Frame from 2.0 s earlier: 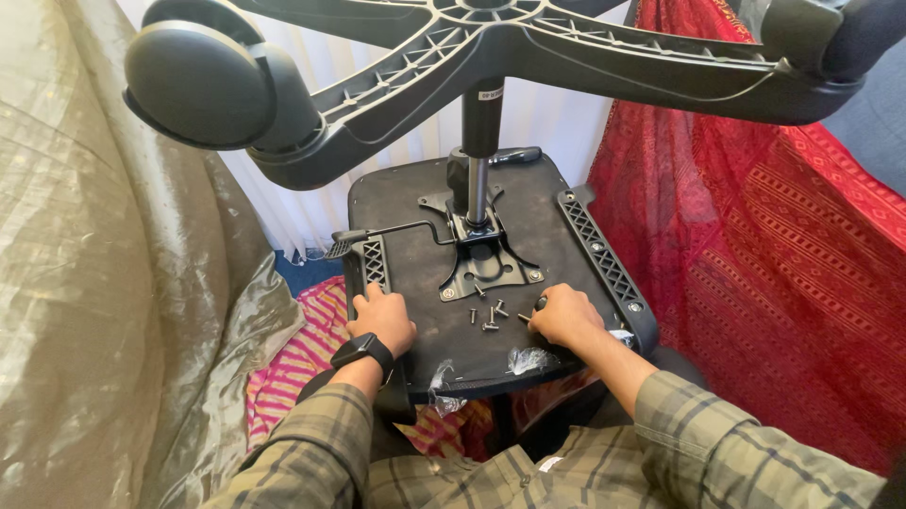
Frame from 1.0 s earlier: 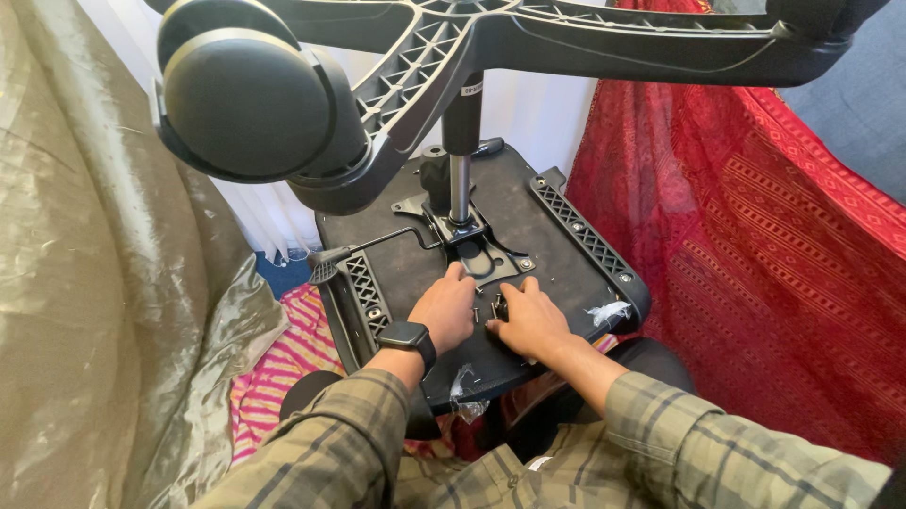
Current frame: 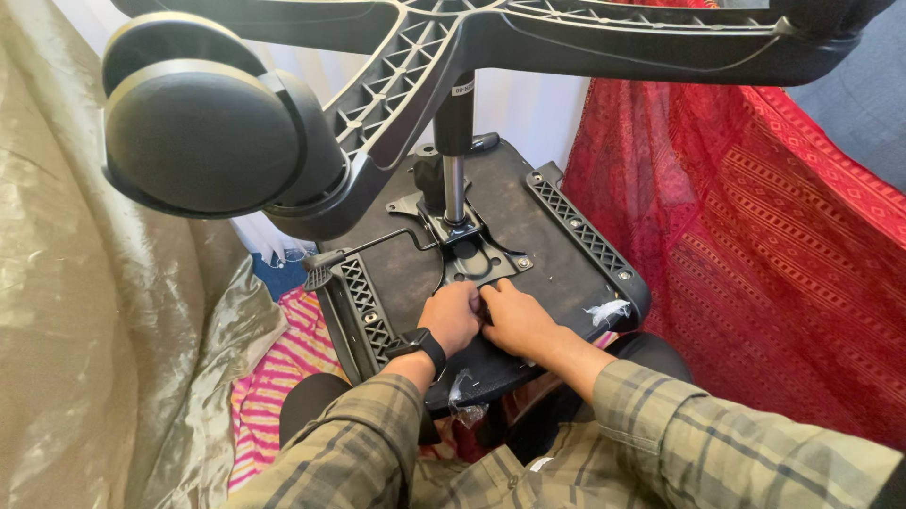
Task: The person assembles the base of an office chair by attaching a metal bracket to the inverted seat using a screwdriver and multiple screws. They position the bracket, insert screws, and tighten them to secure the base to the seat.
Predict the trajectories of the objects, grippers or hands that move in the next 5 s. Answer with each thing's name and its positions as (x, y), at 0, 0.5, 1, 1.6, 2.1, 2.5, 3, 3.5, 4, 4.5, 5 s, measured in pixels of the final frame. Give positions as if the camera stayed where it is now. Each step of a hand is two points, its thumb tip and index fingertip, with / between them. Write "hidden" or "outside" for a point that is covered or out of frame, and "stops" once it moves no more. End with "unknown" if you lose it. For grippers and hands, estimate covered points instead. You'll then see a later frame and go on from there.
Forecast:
long black-handled screwdriver: hidden hidden (528, 335) (534, 341) (530, 342) (522, 347) (520, 327) (516, 321) (517, 315) hidden hidden
bunch of metal screws: (480, 307) (474, 307) (474, 307) hidden hidden hidden (478, 303) (462, 305) (453, 304) (433, 316) (439, 321)
left hand: (473, 317)/(472, 307) (467, 324)/(459, 296) (474, 321)/(473, 297) (477, 322)/(483, 304) (486, 319)/(480, 310) (501, 330)/(482, 310) (482, 301)/(495, 298) (447, 281)/(470, 271) (453, 277)/(457, 282) (437, 294)/(445, 298) (441, 297)/(448, 303)
right hand: (486, 328)/(487, 303) (488, 322)/(486, 303) (488, 312)/(488, 299) (487, 314)/(489, 298) (495, 312)/(494, 309) (491, 313)/(491, 308) (483, 291)/(483, 285) (460, 292)/(461, 284) (459, 273)/(457, 270) (540, 279)/(553, 266) (547, 279)/(558, 269)

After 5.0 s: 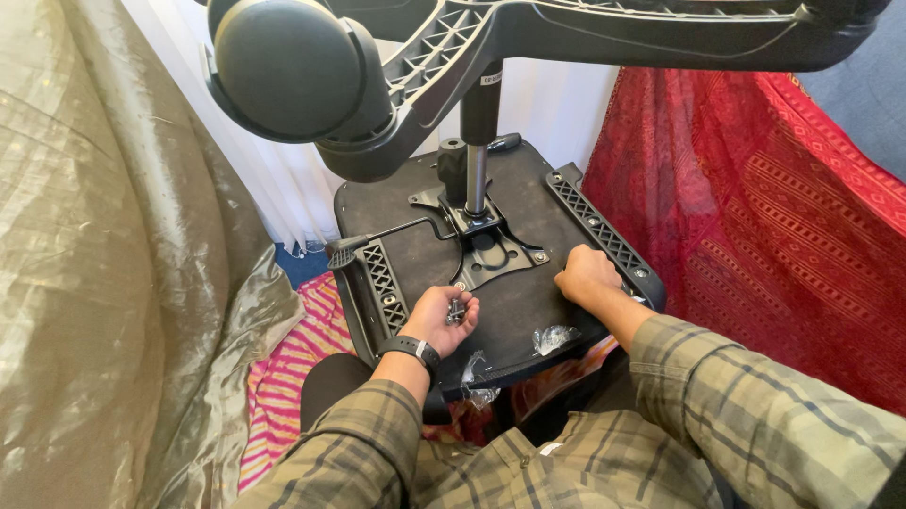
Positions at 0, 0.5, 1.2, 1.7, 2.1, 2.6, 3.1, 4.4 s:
left hand: (457, 290)/(464, 296) (460, 291)/(466, 298) (455, 278)/(460, 288) (368, 288)/(376, 306) (361, 290)/(357, 301) (363, 312)/(356, 316) (405, 341)/(400, 345) (351, 263)/(363, 270)
right hand: (562, 277)/(574, 269) (573, 270)/(575, 267) (462, 279)/(468, 280) (488, 318)/(522, 322) (499, 326)/(520, 325) (503, 323)/(523, 320) (504, 315)/(529, 313) (500, 286)/(528, 283)

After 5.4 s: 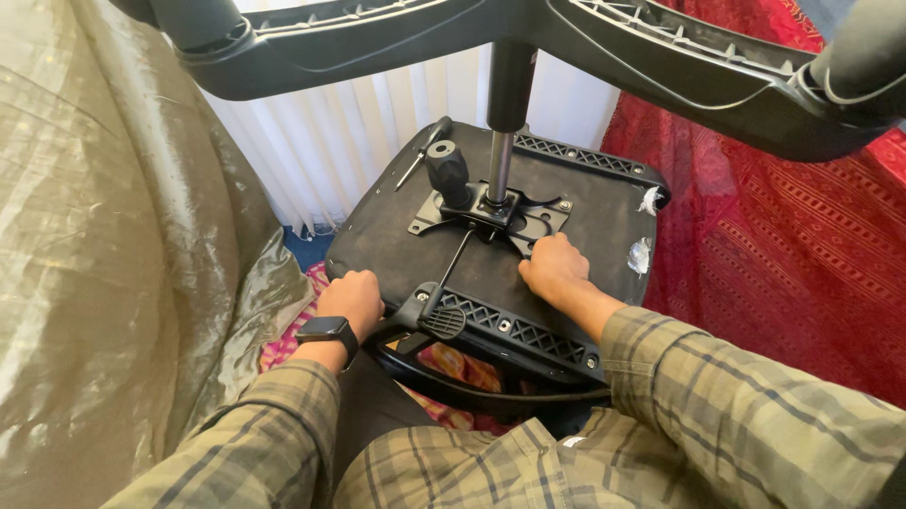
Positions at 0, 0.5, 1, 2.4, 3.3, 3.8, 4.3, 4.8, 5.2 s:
black office chair: (497, 202) (496, 204) (501, 204) (508, 209) (514, 200) (516, 199) (508, 199) stops
left hand: (372, 298)/(365, 296) (382, 295)/(375, 294) (364, 286)/(358, 285) (410, 332)/(403, 329) (520, 348)/(518, 362) (444, 252)/(445, 257) (456, 260)/(460, 271) (492, 279)/(501, 288) (493, 278)/(515, 285)
right hand: (524, 266)/(542, 257) (538, 261)/(554, 254) (552, 255)/(569, 246) (491, 269)/(505, 281) (548, 276)/(547, 278) (556, 284)/(551, 280) (545, 285)/(550, 287) (546, 288)/(545, 284) (530, 284)/(534, 284)

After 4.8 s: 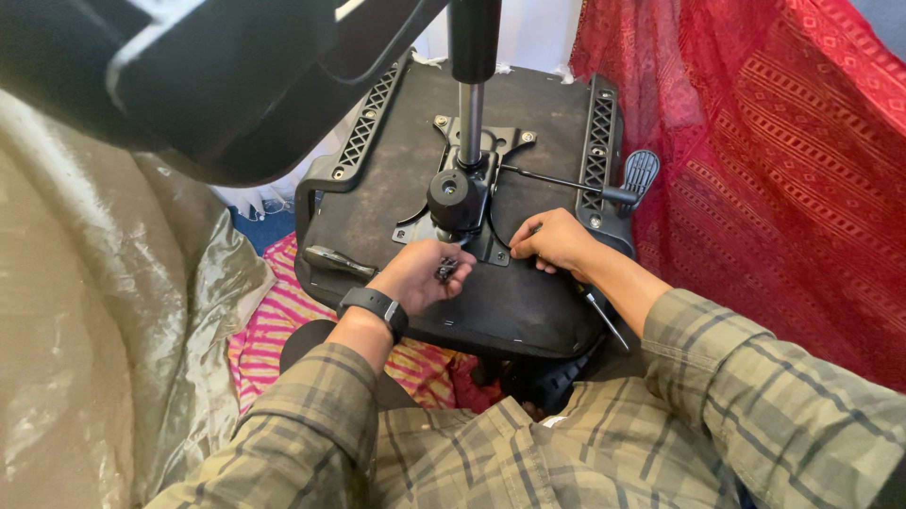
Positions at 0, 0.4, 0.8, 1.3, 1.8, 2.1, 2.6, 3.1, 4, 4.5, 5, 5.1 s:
long black-handled screwdriver: (583, 288) (555, 276) (529, 286) (556, 285) (582, 273) (539, 277) (570, 283) (574, 283) (575, 283) (567, 271) stops
bunch of metal screws: (446, 269) (464, 270) (446, 274) (418, 294) (425, 297) (428, 290) (411, 308) stops
single metal screw: hidden hidden (471, 263) (484, 244) (510, 226) stops
single metal screw: hidden hidden hidden hidden hidden (467, 262) (494, 240) (499, 236) (500, 246) (512, 236) (508, 222) (507, 221)
left hand: (459, 252)/(469, 261) (459, 250)/(483, 255) (453, 250)/(468, 245) (447, 245)/(460, 241) (452, 249)/(457, 248) (452, 245)/(463, 244) (445, 250)/(448, 253) (429, 271)/(448, 251) (431, 254)/(434, 247) (439, 270)/(450, 264) stops
right hand: (515, 255)/(514, 250) (499, 254)/(503, 253) (472, 272)/(470, 257) (486, 245)/(496, 236) (524, 230)/(527, 220) (475, 270)/(474, 260) (500, 244)/(505, 236) (502, 242)/(509, 235) (505, 248)/(511, 240) (520, 237)/(518, 226) (511, 230)/(509, 222) (510, 229)/(509, 222)

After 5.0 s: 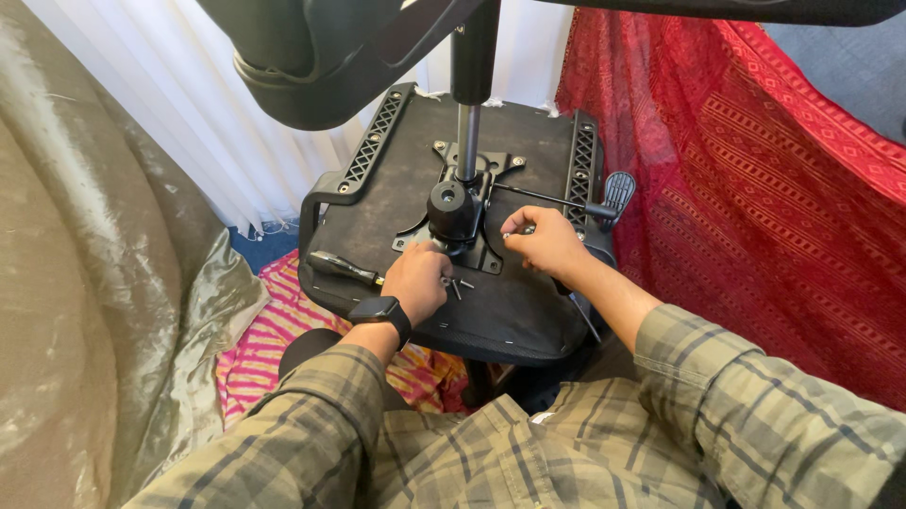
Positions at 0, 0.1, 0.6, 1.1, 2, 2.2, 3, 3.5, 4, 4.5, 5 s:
long black-handled screwdriver: (563, 288) (561, 288) (562, 291) (552, 291) (555, 282) (559, 283) (555, 303) (558, 296) (524, 216) (514, 207) (513, 207)
single metal screw: (507, 236) (506, 235) (501, 241) (476, 251) (484, 238) (488, 238) (499, 258) stops
left hand: (437, 280)/(446, 278) (435, 278)/(445, 275) (433, 279)/(437, 275) (467, 251)/(470, 246) (487, 240)/(494, 231) (486, 243)/(488, 233) (470, 261)/(477, 260) (495, 268)/(487, 251) (499, 262)/(489, 254) stops
right hand: (510, 243)/(508, 236) (509, 243)/(508, 236) (505, 246)/(504, 242) (488, 252)/(482, 249) (493, 237)/(492, 234) (497, 236)/(497, 237) (507, 254)/(501, 254) (499, 255)/(505, 250) (524, 186)/(528, 153) (508, 181)/(512, 154) (507, 184)/(508, 157)

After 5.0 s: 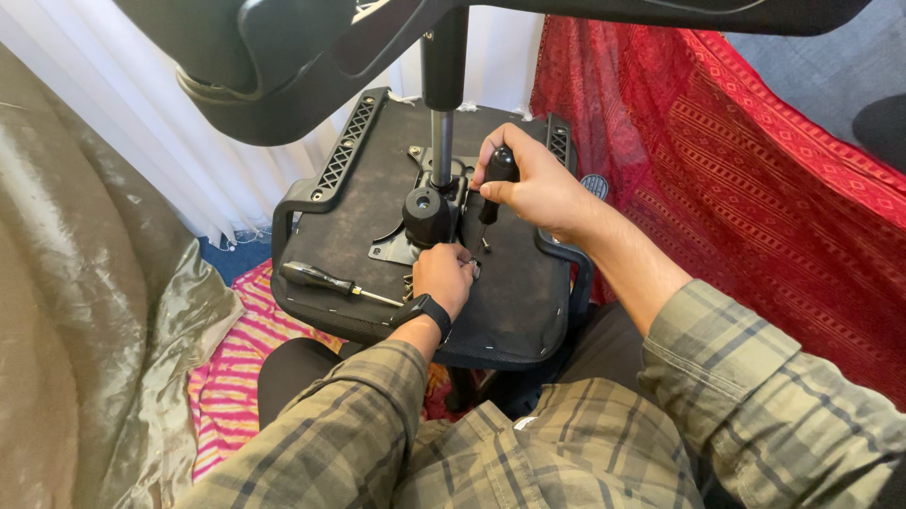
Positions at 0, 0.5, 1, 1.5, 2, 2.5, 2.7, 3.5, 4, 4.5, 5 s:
right hand: (482, 190)/(482, 163) (480, 198)/(479, 168) (482, 199)/(480, 169) (482, 205)/(481, 168) (472, 192)/(480, 164) (464, 199)/(488, 178) (474, 199)/(483, 177) (466, 198)/(490, 189) (467, 202)/(489, 191) (480, 200)/(488, 185) (474, 206)/(478, 181)

